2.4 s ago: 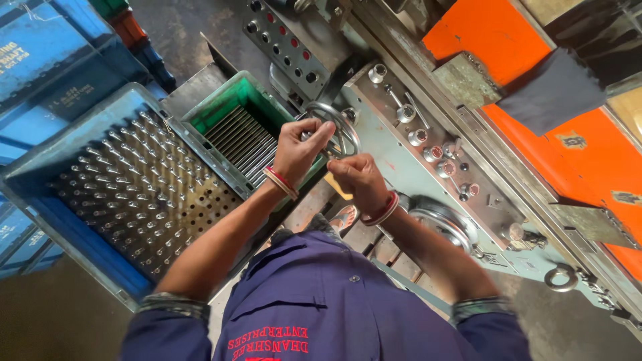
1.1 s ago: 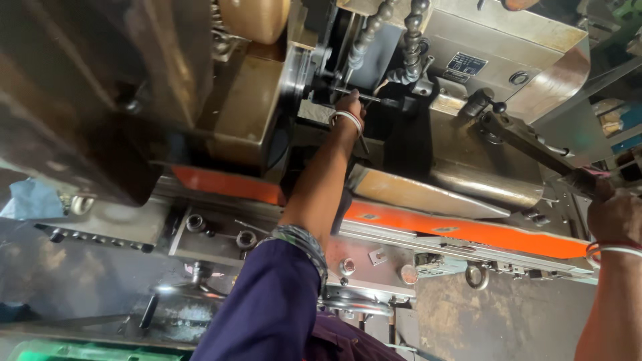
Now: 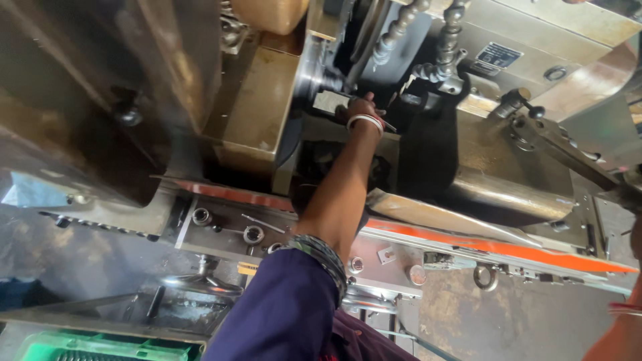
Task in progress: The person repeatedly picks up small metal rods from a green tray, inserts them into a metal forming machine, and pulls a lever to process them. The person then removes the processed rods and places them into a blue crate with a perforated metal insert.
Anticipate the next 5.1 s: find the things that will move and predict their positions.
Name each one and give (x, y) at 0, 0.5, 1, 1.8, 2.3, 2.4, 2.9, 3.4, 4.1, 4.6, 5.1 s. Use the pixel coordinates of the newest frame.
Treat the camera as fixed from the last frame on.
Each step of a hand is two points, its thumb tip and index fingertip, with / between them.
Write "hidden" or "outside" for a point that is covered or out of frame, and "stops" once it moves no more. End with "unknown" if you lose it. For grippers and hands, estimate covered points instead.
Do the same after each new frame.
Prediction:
small steel rod: (376, 119) (371, 108) (386, 82) hidden hidden hidden hidden hidden hidden hidden hidden
small steel rod: (367, 109) (370, 100) (373, 89) (412, 65) (224, 223) (168, 270) outside outside hidden hidden hidden
metal driving dog clamp: hidden (342, 96) (356, 70) hidden hidden hidden hidden hidden hidden hidden hidden
metal driving dog clamp: (343, 108) (342, 100) (340, 91) hidden hidden hidden outside outside outside outside outside
small control lever with black knob: (235, 232) (235, 232) (235, 232) (231, 243) (228, 255) (217, 268) (174, 328) stops
left hand: (358, 96)/(352, 94) (359, 83)/(362, 98) (357, 64)/(361, 65) (437, 80)/(439, 47) outside outside outside outside outside outside outside

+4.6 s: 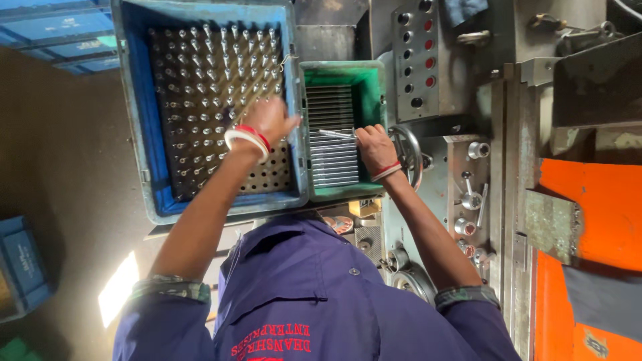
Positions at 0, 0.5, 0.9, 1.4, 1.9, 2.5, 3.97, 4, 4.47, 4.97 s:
small steel rod: (339, 134) (342, 141) (315, 145) (349, 159) (349, 150) (357, 171) (632, 241) outside outside hidden
metal driving dog clamp: (346, 130) (318, 129) (293, 128) (353, 120) (357, 156) (370, 199) hidden hidden hidden hidden
left hand: (301, 118)/(283, 121) (289, 140)/(280, 143) (297, 120)/(294, 135) (345, 117)/(351, 130) (381, 150)/(362, 166) (386, 179)/(371, 194) outside outside outside outside
right hand: (354, 135)/(355, 134) (334, 139)/(332, 132) (328, 164)/(327, 158) (358, 186)/(366, 191) (382, 212)/(378, 211) (377, 230)/(388, 225) outside outside outside outside

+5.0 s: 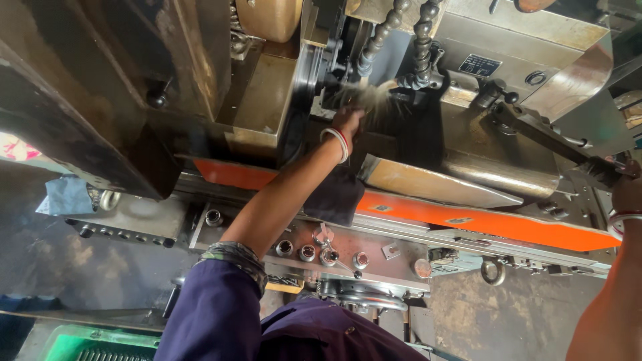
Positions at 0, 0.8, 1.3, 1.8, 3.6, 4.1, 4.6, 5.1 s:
small steel rod: hidden hidden hidden (384, 89) (373, 85) (370, 107) (365, 100) (355, 93)
small steel rod: hidden hidden hidden (379, 118) (371, 114) (375, 111) (351, 89) (367, 83)
metal driving dog clamp: hidden hidden hidden hidden (344, 81) (344, 101) (339, 99) (334, 97)
metal driving dog clamp: hidden hidden hidden hidden hidden hidden (336, 92) (343, 81)
left hand: (366, 109)/(366, 107) (373, 124)/(373, 122) (369, 113)/(370, 112) (371, 66)/(377, 77) (348, 56)/(351, 65) (355, 89)/(360, 86) (346, 76)/(347, 78) (344, 76)/(345, 76)
right hand: (617, 156)/(611, 158) (614, 161)/(626, 160) unknown

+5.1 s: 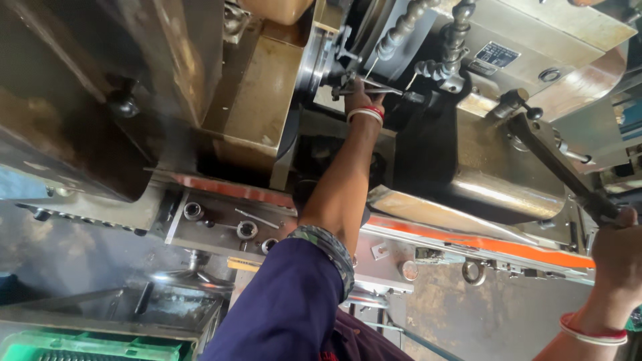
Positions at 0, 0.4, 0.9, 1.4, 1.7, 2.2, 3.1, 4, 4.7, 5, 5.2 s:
small steel rod: (363, 91) (364, 98) (296, 132) (52, 313) (21, 360) outside hidden hidden hidden hidden hidden
metal driving dog clamp: (339, 93) (335, 93) (232, 178) (74, 307) (45, 354) outside hidden outside outside outside outside
left hand: (353, 70)/(353, 70) (352, 74)/(355, 70) (329, 140)/(306, 124) (53, 289)/(71, 301) (19, 331)/(42, 344) outside outside outside outside outside outside
right hand: (601, 226)/(614, 224) (634, 231)/outside (233, 267)/(225, 251) (150, 298)/(161, 294) (51, 334)/(69, 352) outside outside outside outside outside outside

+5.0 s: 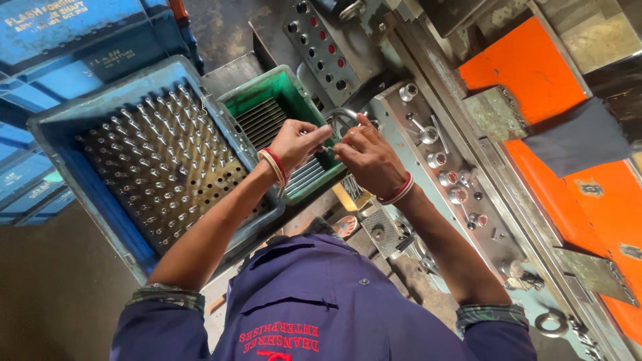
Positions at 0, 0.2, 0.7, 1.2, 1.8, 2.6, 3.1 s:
small steel rod: (304, 135) (299, 136) (301, 127) (292, 155) (334, 145) outside (580, 130)
metal driving dog clamp: (323, 143) (319, 145) (315, 146) (291, 118) (344, 120) hidden hidden
left hand: (329, 128)/(327, 144) (323, 129)/(320, 146) (328, 113)/(317, 138) (284, 100)/(289, 107) (354, 104)/(354, 106) outside (627, 95)/(624, 97)
right hand: (339, 156)/(338, 150) (335, 151)/(333, 145) (332, 156)/(345, 175) (375, 174)/(381, 199) (428, 270)/(432, 277) outside outside

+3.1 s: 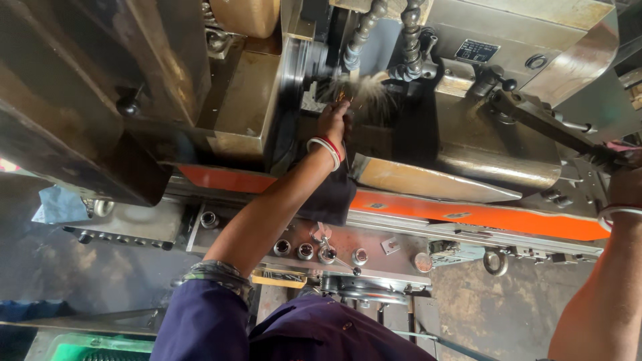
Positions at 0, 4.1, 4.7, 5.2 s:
small steel rod: hidden (361, 87) (353, 87) (346, 87)
small steel rod: (347, 150) (376, 114) (354, 93) (363, 79)
metal driving dog clamp: hidden hidden (323, 84) (335, 73)
metal driving dog clamp: hidden (335, 72) (329, 83) (323, 91)
left hand: (347, 104)/(347, 106) (342, 63)/(351, 73) (333, 66)/(337, 71) (336, 70)/(334, 68)
right hand: (632, 151)/(623, 152) (611, 179)/(609, 186) unknown

